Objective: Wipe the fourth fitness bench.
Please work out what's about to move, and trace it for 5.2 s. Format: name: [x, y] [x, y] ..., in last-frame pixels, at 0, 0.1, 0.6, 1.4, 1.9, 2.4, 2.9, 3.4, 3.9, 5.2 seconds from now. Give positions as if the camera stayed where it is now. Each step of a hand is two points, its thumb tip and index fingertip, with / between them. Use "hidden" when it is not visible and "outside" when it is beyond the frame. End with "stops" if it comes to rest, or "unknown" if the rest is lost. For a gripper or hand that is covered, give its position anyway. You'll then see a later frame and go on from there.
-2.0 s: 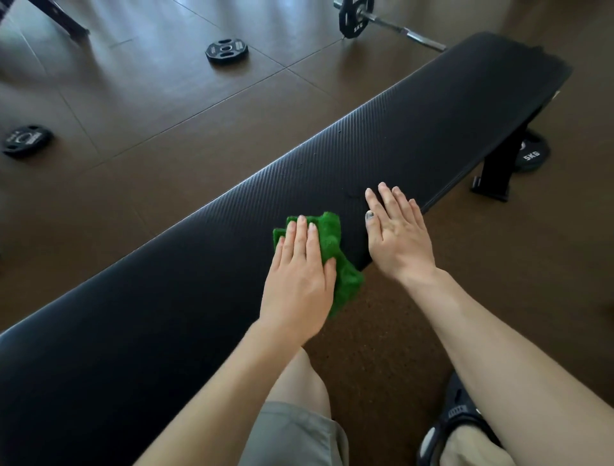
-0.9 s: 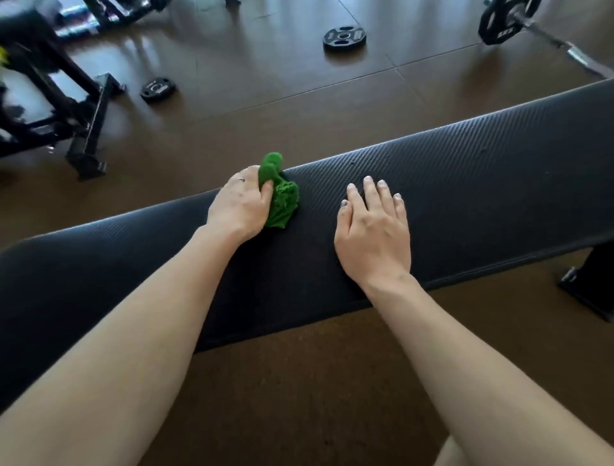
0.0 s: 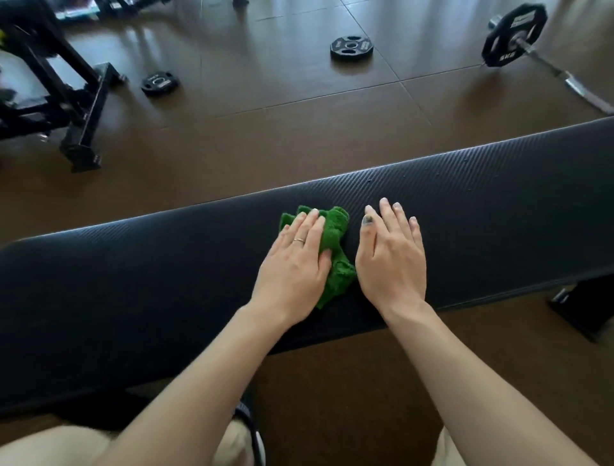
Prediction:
green rag: [323, 250] [326, 249] [349, 271] [379, 239] [383, 290] [380, 279] [377, 181] [381, 185] [420, 270] [419, 304]
left hand: [325, 244]/[318, 208] [326, 242]/[320, 207] [356, 267]/[348, 227] [385, 230]/[378, 198] [388, 288]/[382, 249] [385, 279]/[378, 237] [374, 158]/[358, 171] [378, 168]/[362, 171] [424, 273]/[420, 234] [404, 326]/[411, 274]
right hand: [370, 220]/[372, 204] [369, 220]/[370, 204] [420, 209]/[423, 195] [434, 222]/[440, 203] [439, 224]/[439, 206] [443, 226]/[442, 206] [451, 223]/[447, 204] [454, 220]/[446, 206] [487, 214]/[481, 192] [496, 222]/[493, 198]

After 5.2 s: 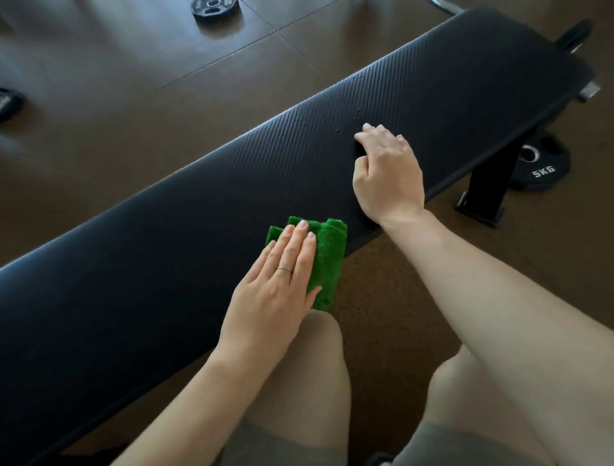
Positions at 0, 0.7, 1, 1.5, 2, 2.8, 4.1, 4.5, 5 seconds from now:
green rag: [318, 259] [346, 238] [342, 236] [341, 195] [309, 177] [291, 158] [365, 130] [303, 167] [377, 173]
left hand: [311, 286]/[302, 234] [337, 264]/[333, 211] [339, 259]/[331, 212] [339, 189]/[331, 155] [303, 172]/[292, 141] [284, 150]/[267, 125] [361, 121]/[351, 96] [297, 160]/[287, 129] [374, 167]/[361, 131]
right hand: [367, 155]/[361, 133] [377, 153]/[365, 139] [377, 150]/[364, 139] [392, 135]/[399, 129] [369, 129]/[387, 119] [359, 133]/[370, 118] [419, 118]/[412, 117] [416, 117]/[410, 117] [428, 118]/[415, 119]

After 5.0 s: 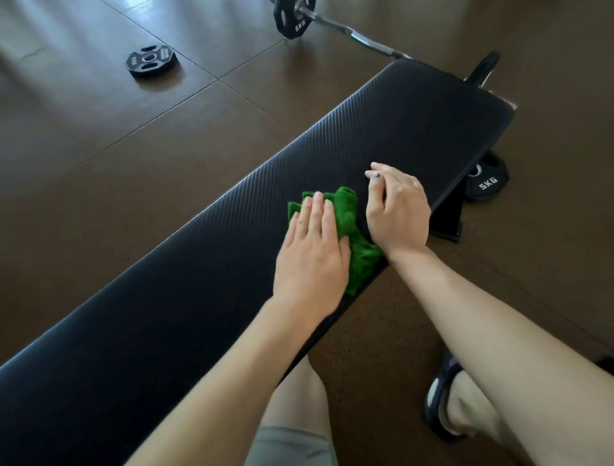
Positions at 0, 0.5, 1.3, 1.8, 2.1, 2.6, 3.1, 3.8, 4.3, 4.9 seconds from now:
green rag: [343, 235] [366, 192] [406, 205] [398, 177] [382, 183] [392, 136] [383, 169] [409, 127] [431, 111] [467, 104]
left hand: [340, 231]/[320, 195] [367, 189]/[348, 161] [414, 207]/[379, 189] [411, 165]/[371, 151] [321, 159]/[305, 146] [324, 172]/[309, 158] stops
right hand: [382, 175]/[370, 173] [404, 178]/[395, 166] [404, 145]/[390, 134] [412, 133]/[394, 120] [387, 200]/[383, 168] [390, 148]/[379, 131] [387, 189]/[372, 169] [391, 133]/[381, 117] [418, 111]/[419, 91] [459, 101]/[471, 85]

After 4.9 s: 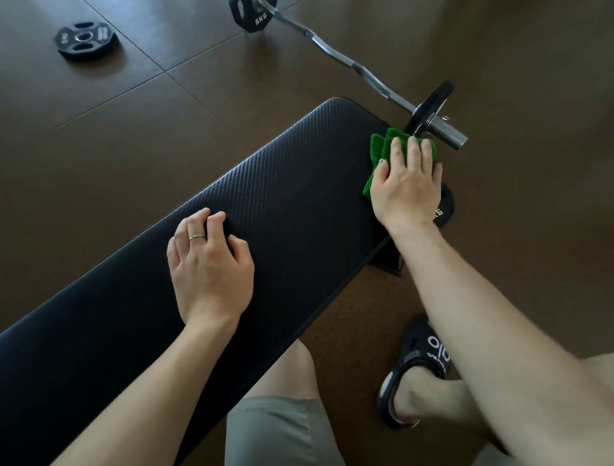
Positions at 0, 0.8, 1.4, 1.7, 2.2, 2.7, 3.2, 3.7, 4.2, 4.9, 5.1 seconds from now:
green rag: [396, 163] [380, 207] [378, 224] [405, 187] [372, 171] [331, 147] [237, 186] [229, 183] [328, 104] [374, 116] [387, 144]
left hand: [230, 237]/[218, 218] [230, 239]/[218, 219] [230, 239]/[216, 218] [230, 238]/[216, 218] [230, 238]/[217, 218] [231, 237]/[216, 216] [225, 242]/[208, 231] [224, 239]/[208, 231] [224, 242]/[214, 238] stops
right hand: [386, 161]/[402, 141] [361, 214]/[393, 194] [366, 222]/[408, 211] [389, 191]/[423, 181] [346, 171]/[368, 144] [306, 149]/[307, 123] [225, 185]/[218, 178] [215, 211]/[198, 198] [329, 99]/[338, 103] [369, 118]/[387, 119] [369, 148]/[393, 134]

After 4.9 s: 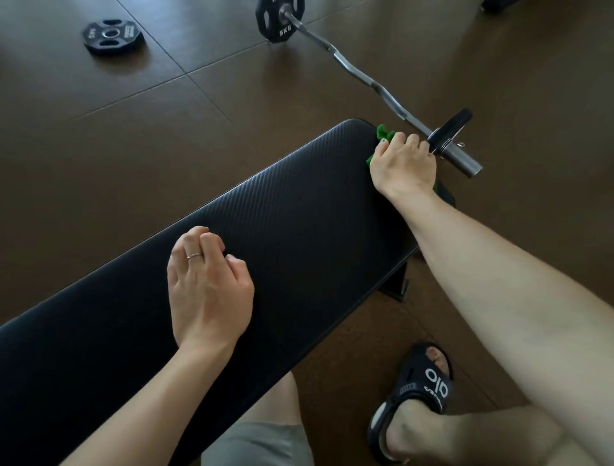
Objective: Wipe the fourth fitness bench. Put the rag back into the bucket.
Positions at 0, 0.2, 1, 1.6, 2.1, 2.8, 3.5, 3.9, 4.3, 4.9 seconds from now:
green rag: [390, 142] [401, 172] [314, 134] [397, 145] [282, 178] [179, 347] [239, 259] [306, 186] hidden hidden
left hand: [226, 262]/[218, 255] [226, 262]/[219, 256] [226, 261]/[222, 256] [229, 262]/[222, 256] [225, 257]/[223, 252] [105, 262]/[113, 245] [165, 228]/[154, 233] [275, 167]/[284, 180] unknown
right hand: [385, 144]/[403, 145] [383, 175]/[408, 162] [308, 141]/[308, 124] [395, 156]/[405, 155] [269, 187]/[265, 171] [188, 378]/[162, 353] [251, 270]/[230, 258] [295, 151]/[283, 170] unknown

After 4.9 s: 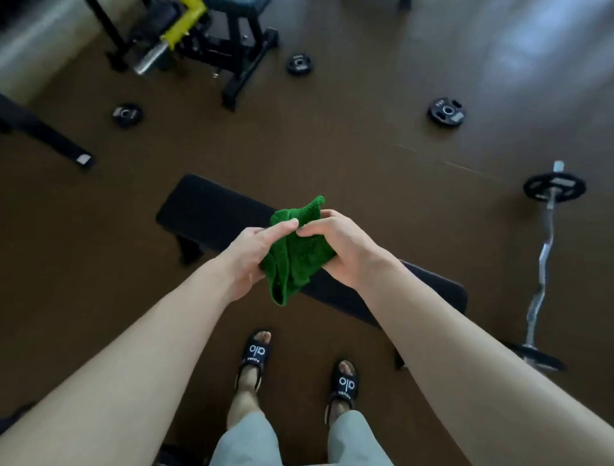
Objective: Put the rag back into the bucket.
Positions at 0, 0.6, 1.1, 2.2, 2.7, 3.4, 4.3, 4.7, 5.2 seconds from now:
green rag: [296, 250] [32, 308] outside outside outside outside hidden hidden hidden
left hand: [296, 224]/[302, 238] outside/[6, 318] outside outside outside outside unknown
right hand: [301, 235]/[300, 219] [39, 275]/[35, 261] outside outside outside outside unknown

